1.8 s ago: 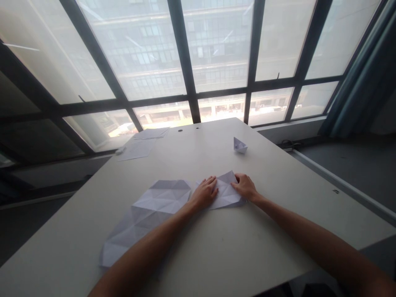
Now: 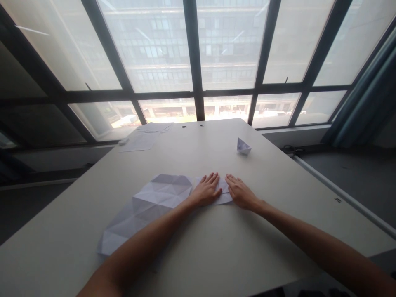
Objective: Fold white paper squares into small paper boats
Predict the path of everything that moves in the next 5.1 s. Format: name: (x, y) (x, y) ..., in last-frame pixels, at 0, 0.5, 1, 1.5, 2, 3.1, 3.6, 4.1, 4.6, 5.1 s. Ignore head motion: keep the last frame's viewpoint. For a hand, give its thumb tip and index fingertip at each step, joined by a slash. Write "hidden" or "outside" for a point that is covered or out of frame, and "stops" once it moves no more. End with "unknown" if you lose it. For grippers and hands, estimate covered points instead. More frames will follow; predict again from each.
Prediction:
left hand: (222, 189)/(221, 176) (213, 181)/(207, 170) (220, 190)/(227, 182) (223, 194)/(228, 184) (222, 190)/(225, 186) (223, 191)/(215, 177) (225, 199)/(228, 186) (218, 185)/(221, 183) (225, 195)/(229, 183) (218, 191)/(215, 176)
right hand: (229, 189)/(226, 179) (225, 191)/(224, 179) (225, 191)/(223, 179) (230, 189)/(223, 179) (226, 193)/(226, 189) (225, 189)/(223, 178) (233, 181)/(230, 181) (231, 187)/(230, 187) (226, 187)/(222, 180) (227, 189)/(229, 176)

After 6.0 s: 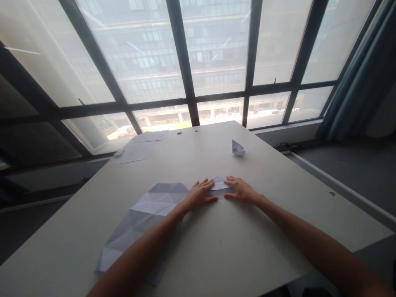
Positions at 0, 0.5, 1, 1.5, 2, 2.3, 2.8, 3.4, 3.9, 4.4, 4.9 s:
small folded white paper: (220, 186) (219, 180) (220, 189) (223, 192) (221, 192) (220, 192) (222, 191) (226, 196) (219, 189) (222, 182) (220, 188)
left hand: (217, 199)/(217, 182) (210, 182)/(210, 183) (206, 183)/(207, 180) (221, 197)/(220, 185) (222, 198)/(223, 183) (221, 199)/(215, 183) (218, 194)/(211, 180) (221, 195)/(225, 188) (218, 185)/(223, 178) (220, 189)/(224, 180) (217, 187)/(220, 175)
right hand: (225, 196)/(223, 182) (229, 179)/(230, 180) (232, 178)/(233, 173) (232, 182)/(232, 173) (219, 194)/(217, 182) (226, 190)/(228, 178) (231, 187)/(229, 179) (230, 196)/(227, 192) (220, 186)/(217, 182) (220, 186)/(221, 185) (224, 188)/(222, 186)

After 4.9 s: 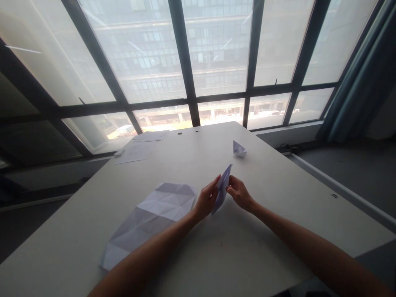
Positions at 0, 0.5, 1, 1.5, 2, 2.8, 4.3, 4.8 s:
small folded white paper: (222, 188) (222, 185) (222, 183) (222, 183) (218, 196) (224, 193) stops
left hand: (220, 188)/(222, 175) (217, 184)/(218, 176) (210, 182)/(214, 176) (215, 182)/(215, 178) (213, 182)/(213, 180) (222, 197)/(224, 192) (217, 205)/(230, 199) (219, 197)/(225, 190)
right hand: (227, 188)/(225, 186) (228, 185)/(230, 188) (235, 180)/(227, 175) (229, 180)/(226, 176) (226, 189)/(222, 186) (230, 192)/(223, 188) (226, 195)/(227, 198) (226, 197)/(220, 185)

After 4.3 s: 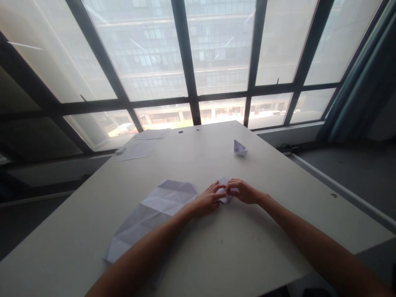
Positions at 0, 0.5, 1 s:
left hand: (217, 203)/(231, 198) (220, 195)/(225, 189) (224, 198)/(228, 198)
right hand: (226, 193)/(227, 196) (226, 195)/(220, 184) (230, 189)/(225, 189)

